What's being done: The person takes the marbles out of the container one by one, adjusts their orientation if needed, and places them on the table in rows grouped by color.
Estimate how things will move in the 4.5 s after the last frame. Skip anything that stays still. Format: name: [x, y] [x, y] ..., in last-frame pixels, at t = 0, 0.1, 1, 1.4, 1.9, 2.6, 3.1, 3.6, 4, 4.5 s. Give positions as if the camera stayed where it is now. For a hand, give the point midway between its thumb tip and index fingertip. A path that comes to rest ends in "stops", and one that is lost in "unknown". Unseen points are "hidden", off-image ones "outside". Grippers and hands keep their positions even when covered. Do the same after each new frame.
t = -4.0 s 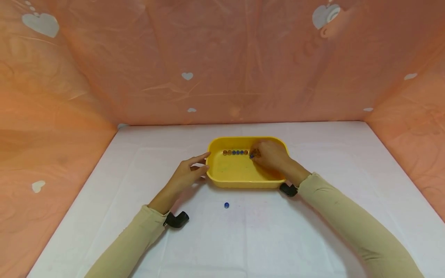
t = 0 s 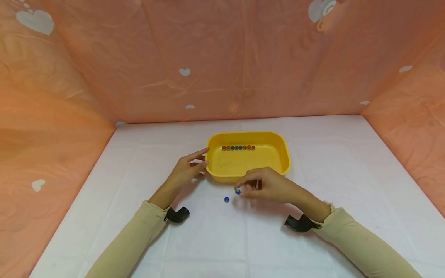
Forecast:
blue glass marble: [238, 192] [237, 194] [239, 200] stops
right hand: [235, 195] [235, 198] [236, 203] [236, 202] [235, 201] [235, 204] [238, 203] [237, 204] [237, 203] [236, 195]

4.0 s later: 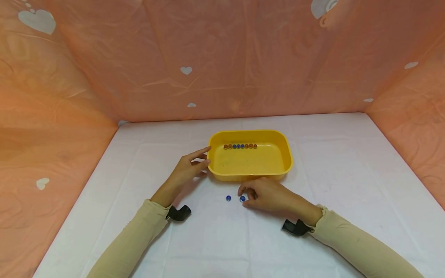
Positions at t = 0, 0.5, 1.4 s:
right hand: [238, 202] [238, 193] [234, 154]

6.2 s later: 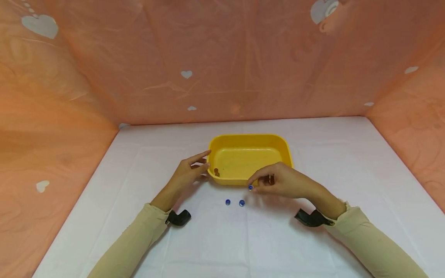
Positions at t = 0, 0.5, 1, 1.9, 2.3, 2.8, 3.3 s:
blue glass marble: [250, 188] [247, 200] [250, 203] [255, 203] stops
right hand: [249, 192] [246, 203] [246, 207] [251, 195] [233, 173] [228, 178] [225, 175]

